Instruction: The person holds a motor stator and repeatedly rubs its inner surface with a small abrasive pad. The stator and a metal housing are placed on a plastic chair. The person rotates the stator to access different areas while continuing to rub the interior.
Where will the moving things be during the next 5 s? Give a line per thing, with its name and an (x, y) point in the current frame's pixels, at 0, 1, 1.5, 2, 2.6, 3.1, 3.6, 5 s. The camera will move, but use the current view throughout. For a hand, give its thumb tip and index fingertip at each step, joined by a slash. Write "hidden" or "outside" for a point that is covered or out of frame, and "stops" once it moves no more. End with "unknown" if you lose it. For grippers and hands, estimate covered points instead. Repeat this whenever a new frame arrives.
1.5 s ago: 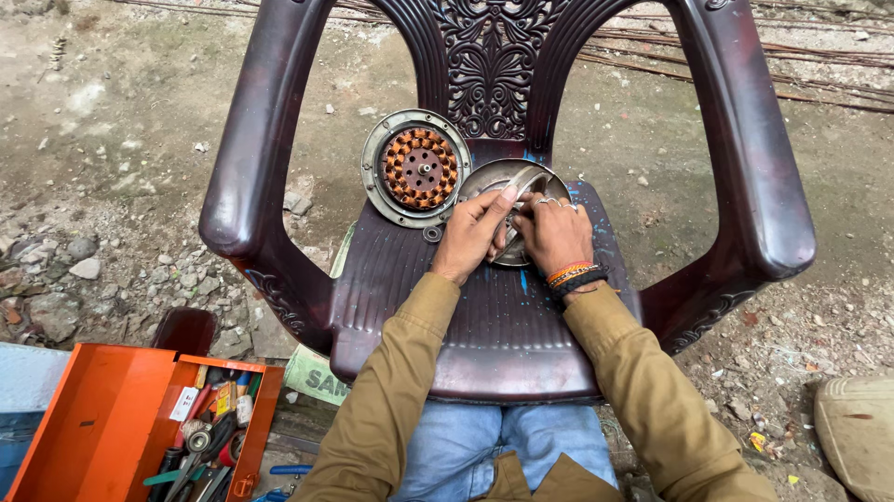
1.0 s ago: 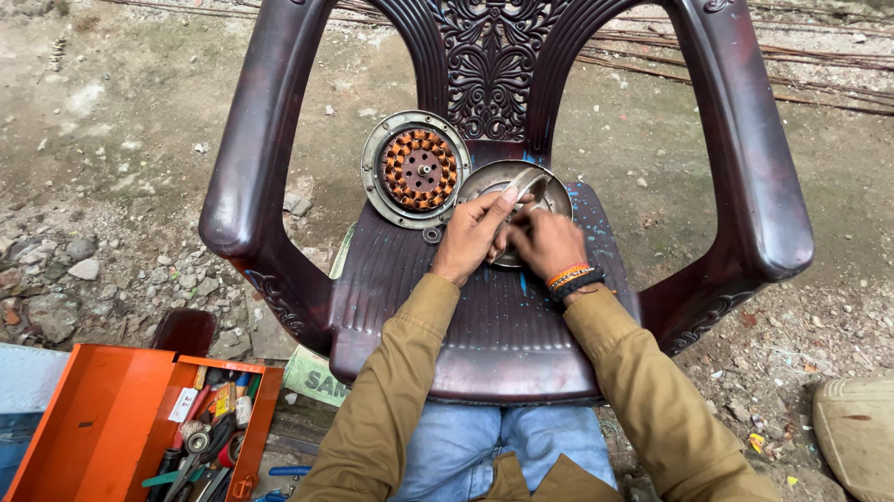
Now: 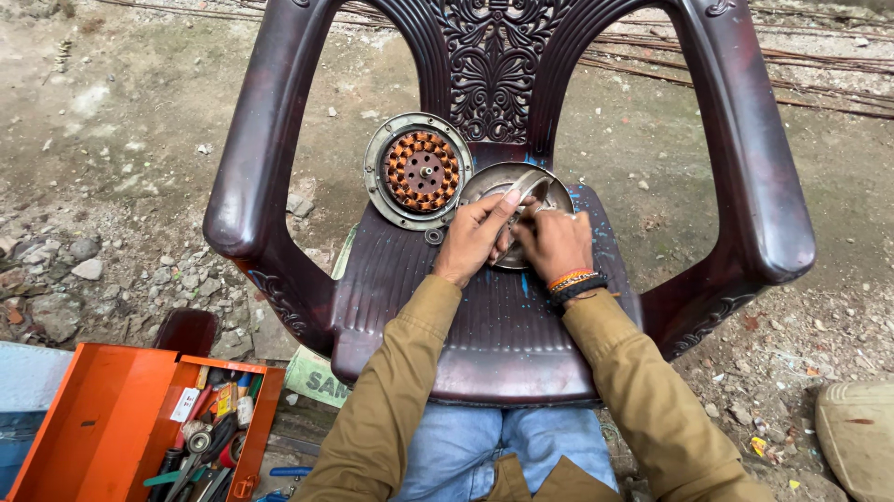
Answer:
right hand: (517, 228)/(528, 223) (506, 235)/(512, 230) (510, 238)/(517, 232) (522, 230)/(530, 224) (506, 239)/(510, 232) (508, 239)/(513, 229) (513, 234)/(522, 225) (519, 234)/(527, 229)

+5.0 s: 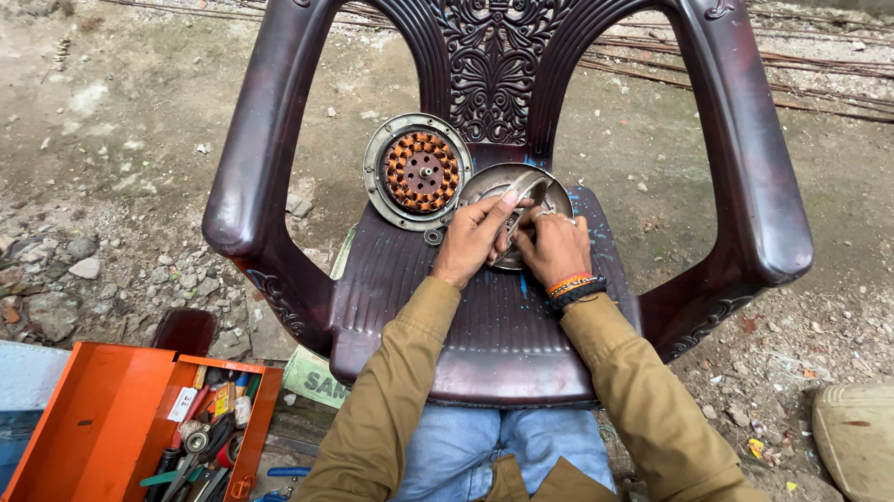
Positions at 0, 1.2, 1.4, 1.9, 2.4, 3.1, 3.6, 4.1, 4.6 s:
right hand: (519, 235)/(526, 229) (520, 227)/(529, 218) (510, 239)/(509, 224) (521, 221)/(531, 214) (511, 239)/(520, 236) (513, 241)/(518, 240) (504, 242)/(505, 240) (504, 242)/(504, 238) (515, 235)/(518, 227)

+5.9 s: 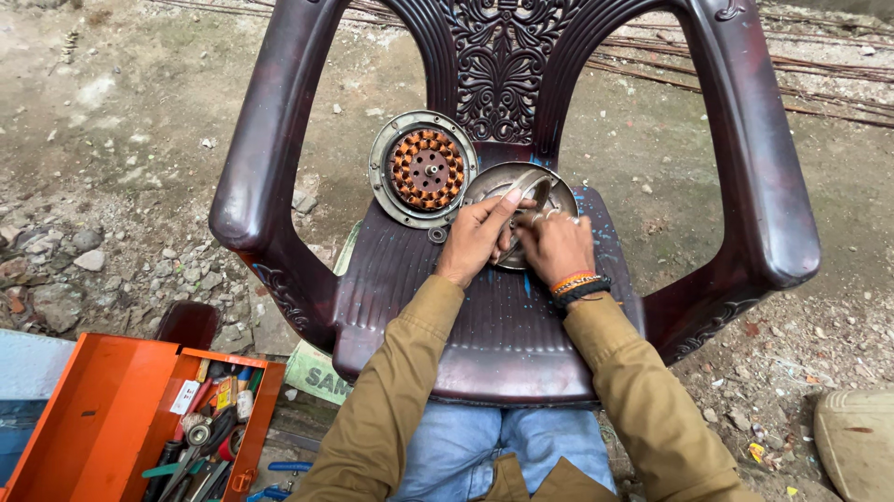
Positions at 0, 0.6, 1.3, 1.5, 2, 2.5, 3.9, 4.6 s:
right hand: (524, 233)/(523, 229) (527, 229)/(527, 223) (507, 244)/(506, 241) (524, 234)/(527, 226) (520, 241)/(521, 240) (509, 253)/(510, 249) (517, 245)/(516, 241) (525, 237)/(527, 232)

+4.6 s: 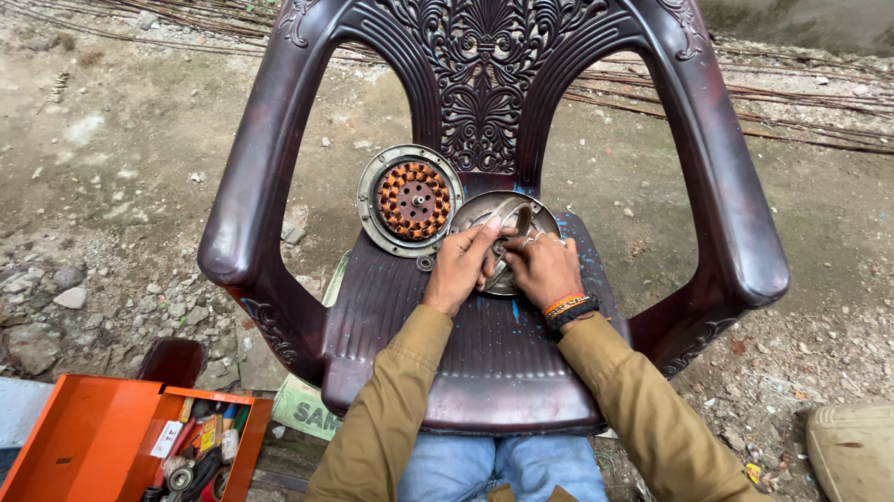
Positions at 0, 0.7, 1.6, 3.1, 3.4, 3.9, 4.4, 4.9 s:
left hand: (492, 224)/(514, 233) (492, 223)/(513, 234) (493, 225)/(514, 234) (494, 224)/(514, 234) (494, 225)/(512, 234) (492, 223)/(508, 233) (492, 223)/(509, 233) (511, 243)/(509, 232)
right hand: (512, 257)/(513, 251) (501, 266)/(500, 262) (513, 257)/(515, 249) (503, 265)/(506, 261) (495, 272)/(496, 265) (508, 251)/(509, 234) (524, 240)/(517, 231) (533, 232)/(527, 217)

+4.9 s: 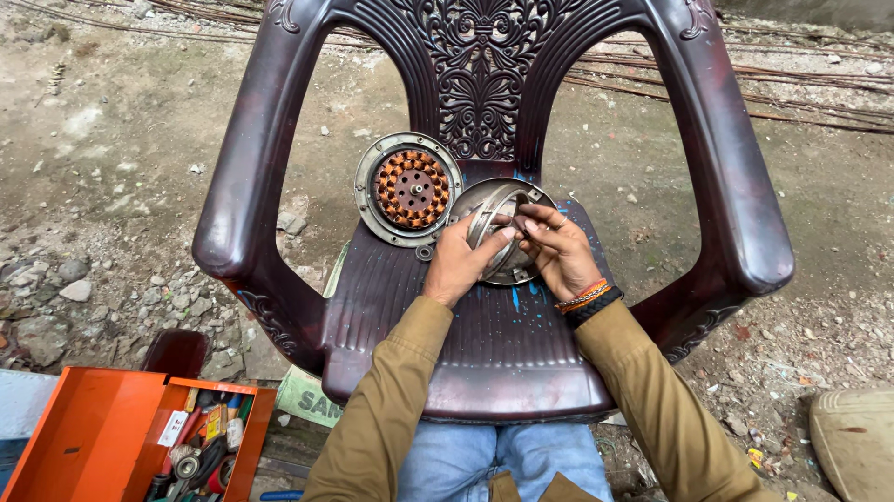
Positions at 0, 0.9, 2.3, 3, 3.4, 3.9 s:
left hand: (511, 234)/(508, 224) (505, 229)/(500, 235) (495, 219)/(494, 214) (495, 218)/(499, 219) (496, 218)/(496, 217) (508, 232)/(508, 221)
right hand: (533, 224)/(527, 208) (532, 215)/(515, 231) (508, 245)/(505, 205) (512, 231)/(507, 217) (517, 228)/(512, 221) (521, 227)/(515, 225)

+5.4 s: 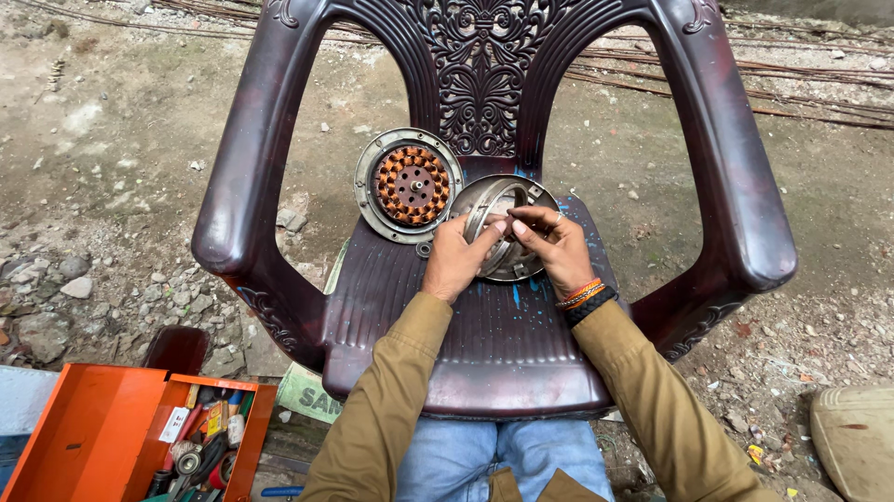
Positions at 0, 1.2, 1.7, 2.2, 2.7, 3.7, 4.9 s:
right hand: (517, 228)/(514, 213) (510, 234)/(518, 218) (505, 240)/(513, 223) (504, 242)/(514, 227) (512, 240)/(517, 226) (496, 253)/(496, 226) (498, 250)/(500, 232)

